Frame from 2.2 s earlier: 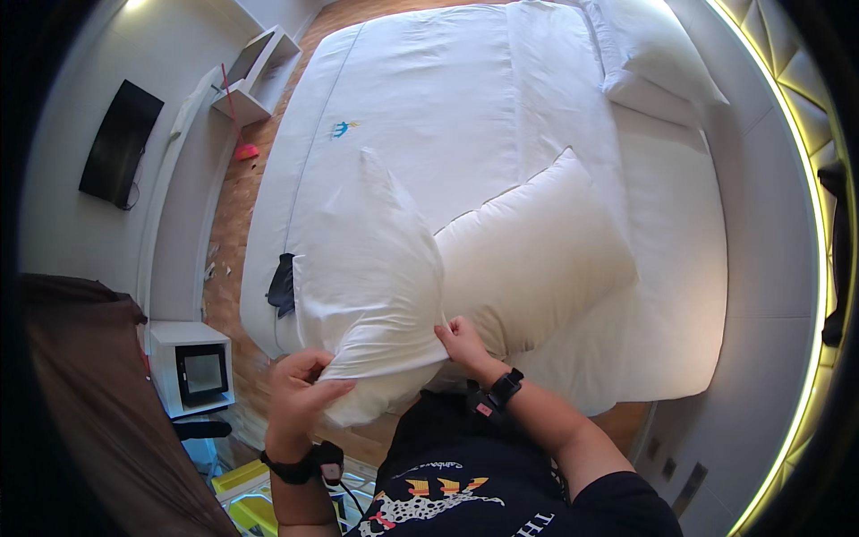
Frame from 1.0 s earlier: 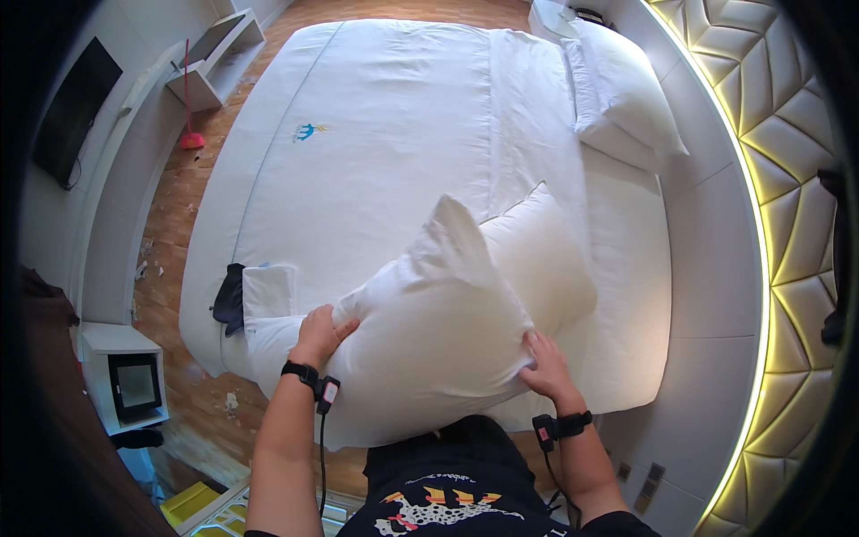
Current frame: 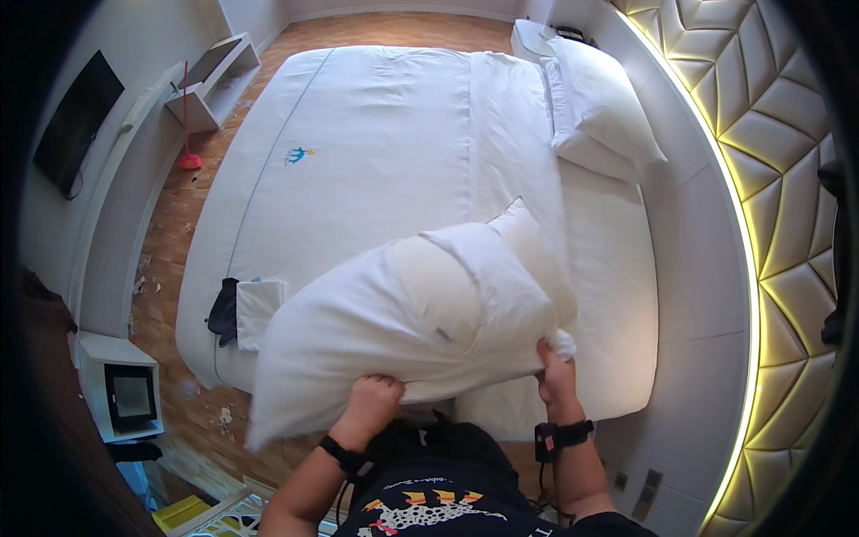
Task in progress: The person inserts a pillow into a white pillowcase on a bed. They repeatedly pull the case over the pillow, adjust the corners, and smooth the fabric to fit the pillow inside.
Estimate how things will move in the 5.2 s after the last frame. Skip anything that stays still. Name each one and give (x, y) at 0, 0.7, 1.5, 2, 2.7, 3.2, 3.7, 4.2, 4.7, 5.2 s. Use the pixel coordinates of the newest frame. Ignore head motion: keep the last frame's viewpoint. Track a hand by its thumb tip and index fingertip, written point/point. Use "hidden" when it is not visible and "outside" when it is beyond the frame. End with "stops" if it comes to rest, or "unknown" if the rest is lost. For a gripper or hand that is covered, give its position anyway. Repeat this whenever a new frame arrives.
pillow in white pillowcase: (396, 322) (421, 328) (426, 329) (412, 332) (415, 321) (413, 328) (429, 321) (433, 327) (427, 332) (419, 326)
left hand: (407, 396)/(396, 396) (460, 384)/(474, 357) (453, 342)/(461, 346) (412, 321)/(411, 332) (375, 279)/(368, 279) (394, 333)/(390, 346) (428, 308)/(420, 321) (425, 301)/(416, 312) (414, 285)/(402, 279) (377, 280)/(367, 284)
right hand: (540, 339)/(544, 329) (492, 350)/(499, 336) (478, 402)/(474, 400) (425, 342)/(430, 302) (413, 384)/(406, 356) (400, 388)/(404, 343) (426, 386)/(420, 384) (462, 414)/(470, 415) (479, 402)/(485, 409) (406, 316)/(410, 285)

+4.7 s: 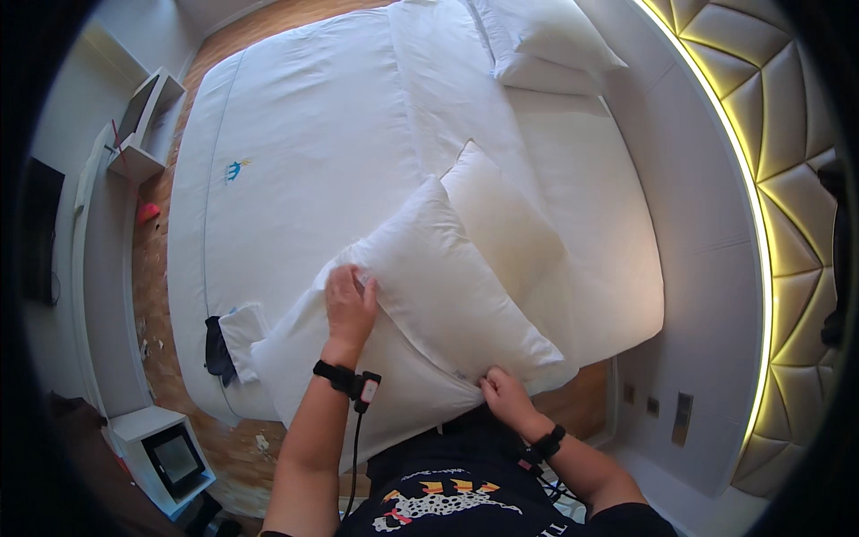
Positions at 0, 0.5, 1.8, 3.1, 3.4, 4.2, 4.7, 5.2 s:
pillow in white pillowcase: (400, 322) (389, 317) (409, 319) (372, 355) (360, 350) (538, 359) (638, 181) (610, 201)
left hand: (370, 277)/(357, 274) (336, 279)/(328, 285) unknown
right hand: (477, 380)/(486, 385) (369, 316)/(363, 281) (517, 339)/(531, 344) (506, 378)/(528, 317) (494, 346)/(481, 325) (639, 423)/(656, 400) (638, 311)/(639, 293) (652, 281)/(653, 280)

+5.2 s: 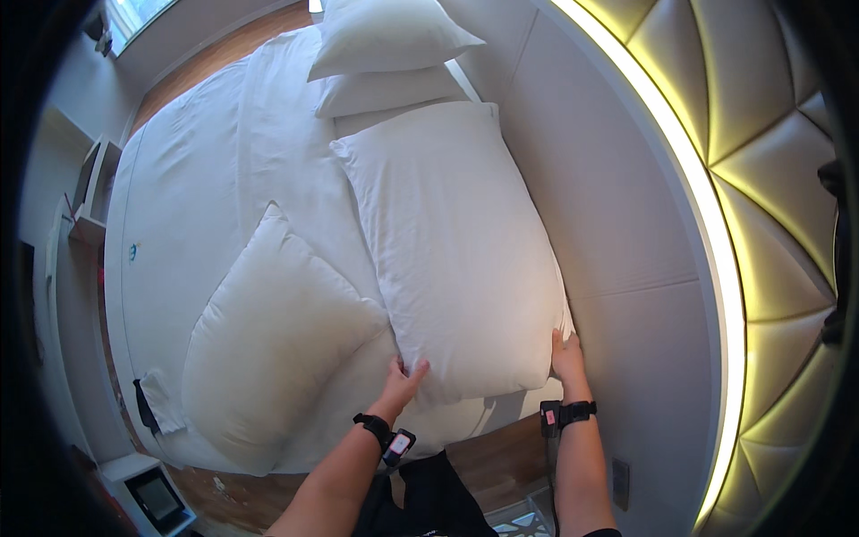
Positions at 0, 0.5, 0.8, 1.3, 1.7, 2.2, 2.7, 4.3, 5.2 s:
pillow in white pillowcase: (454, 244) (457, 246) (461, 251) (438, 250) (436, 262) stops
bare cream pillow: (272, 336) (272, 336) (272, 336) (272, 336) (272, 336) (237, 381) (188, 412) (111, 432) (111, 432)
white pillowcase: (164, 399) (164, 399) (164, 399) (164, 399) (164, 399) (164, 399) (164, 399) (147, 396) (251, 396)
left hand: (424, 363)/(402, 359) (442, 378)/(435, 372) (455, 409)/(452, 408) (399, 409)/(395, 413) (280, 436)/(288, 441) (240, 442)/(253, 437) (172, 410)/(176, 409) (116, 425)/(118, 420) (230, 436)/(221, 417)
right hand: (555, 336)/(563, 331) (569, 335)/(580, 314) (524, 331)/(558, 297) (467, 376)/(488, 343) (357, 426)/(365, 384) (317, 357)/(324, 358) (293, 438)/(305, 439) (132, 383)/(130, 369) (276, 441)/(290, 443)

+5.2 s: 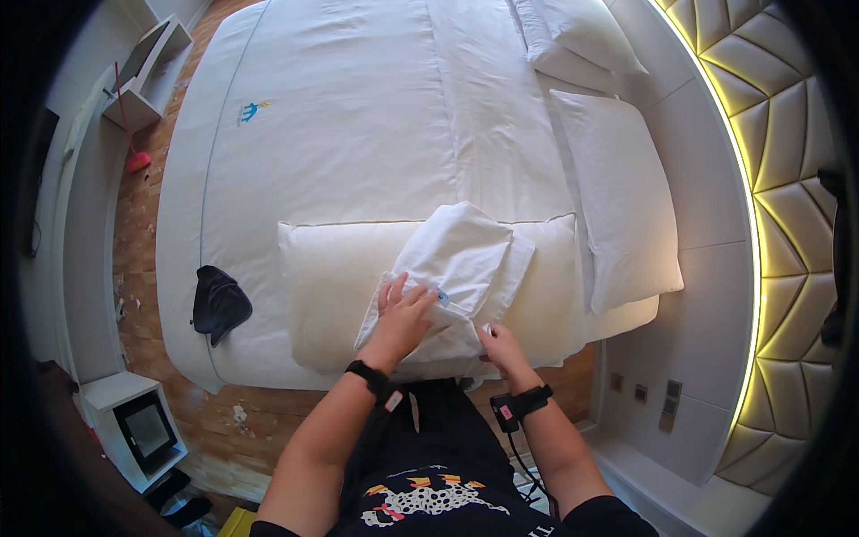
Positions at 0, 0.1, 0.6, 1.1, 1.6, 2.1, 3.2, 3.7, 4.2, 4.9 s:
white pillowcase: (450, 279) (455, 282) (428, 296) (425, 289) (428, 294) (428, 296) (383, 282) (526, 265) (353, 300) (365, 299)
left hand: (427, 323)/(434, 296) (425, 317)/(427, 302) (326, 318)/(315, 310) (390, 364)/(384, 338) (335, 284)/(332, 268) (319, 281)/(318, 266) (306, 266)/(307, 246) (460, 360)/(461, 343) (404, 393)/(405, 380) (444, 342)/(417, 320)
right hand: (472, 329)/(474, 334) (474, 338)/(476, 336) (528, 318)/(536, 308) (486, 350)/(482, 345) (506, 286)/(519, 270) (547, 251)/(544, 241) (485, 309)/(498, 288) (571, 96)/(551, 62) (337, 373)/(310, 366) (458, 293)/(450, 284)

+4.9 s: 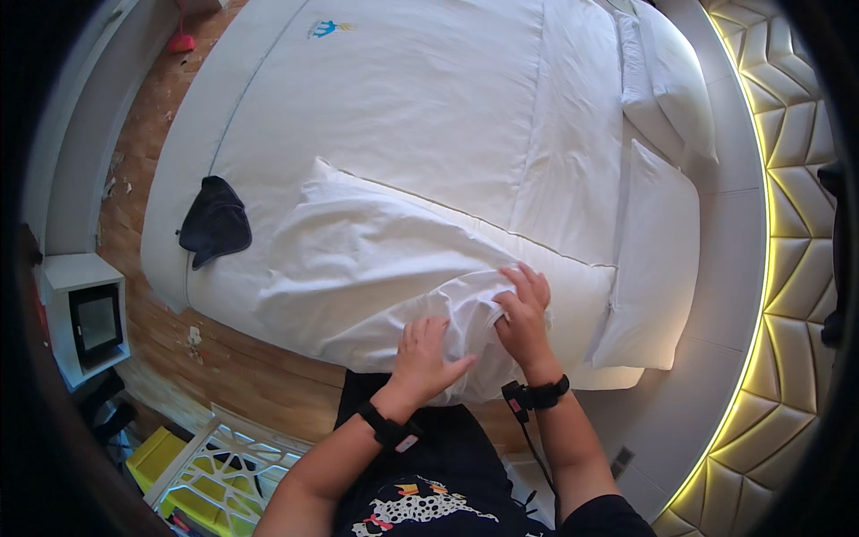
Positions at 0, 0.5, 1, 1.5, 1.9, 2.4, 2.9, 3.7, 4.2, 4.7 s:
bare cream pillow: (537, 275) (537, 275) (537, 275) (537, 275) (537, 275) (537, 275) (537, 275) (537, 275) (537, 275) (461, 252)
white pillowcase: (396, 282) (362, 291) (348, 290) (330, 255) (319, 253) (313, 252) (311, 236) (332, 210) (339, 205) (316, 259)
left hand: (464, 355)/(445, 324) (370, 338)/(367, 329) (349, 336)/(337, 323) (322, 291)/(319, 276) (305, 272)/(301, 253) (290, 255)/(285, 242) (302, 244)/(298, 232) (316, 214)/(311, 199) (339, 205)/(339, 198) (312, 259)/(304, 233)
right hand: (499, 311)/(496, 299) (444, 282)/(429, 257) (420, 276)/(401, 253) (369, 257)/(369, 248) (344, 263)/(343, 246) (347, 238)/(353, 231) (326, 243)/(322, 185) (344, 195)/(351, 180) (343, 189)/(348, 167) (330, 248)/(324, 235)

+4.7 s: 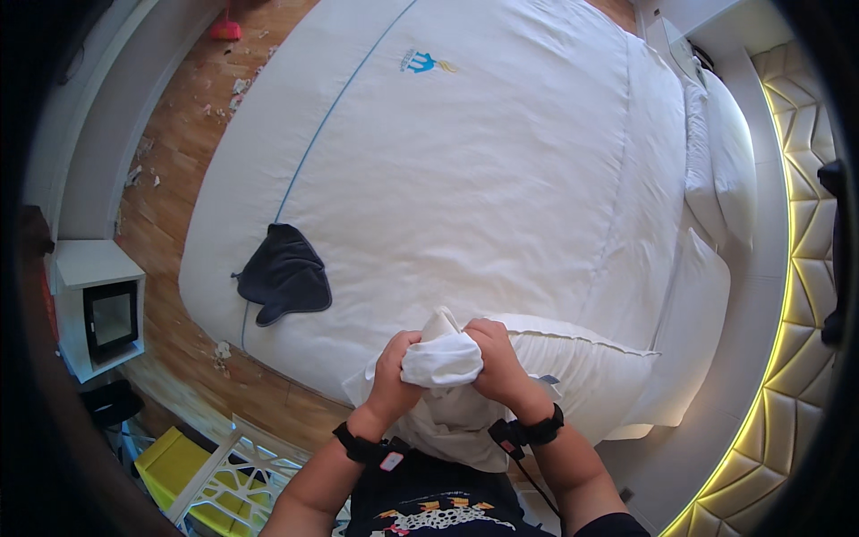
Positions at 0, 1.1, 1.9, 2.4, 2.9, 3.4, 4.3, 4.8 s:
bare cream pillow: (577, 376) (621, 430) (618, 436) (618, 445) (622, 448) (626, 460) (627, 472) (616, 457)
white pillowcase: (443, 369) (518, 458) (493, 442) (505, 457) (505, 456) (501, 459) (474, 439) (495, 408)
left hand: (435, 365)/(429, 341) (537, 482)/(541, 459) (448, 412)/(434, 399) (506, 453)/(501, 454) (513, 454)/(524, 443) (499, 458)/(514, 448) (462, 438)/(431, 382) (460, 439)/(476, 427)
right hand: (457, 360)/(454, 348) (534, 412)/(524, 401) (524, 442)/(527, 440) (513, 433)/(514, 428) (507, 435)/(507, 430) (506, 435)/(507, 430) (503, 432)/(501, 426) (539, 396)/(560, 393)

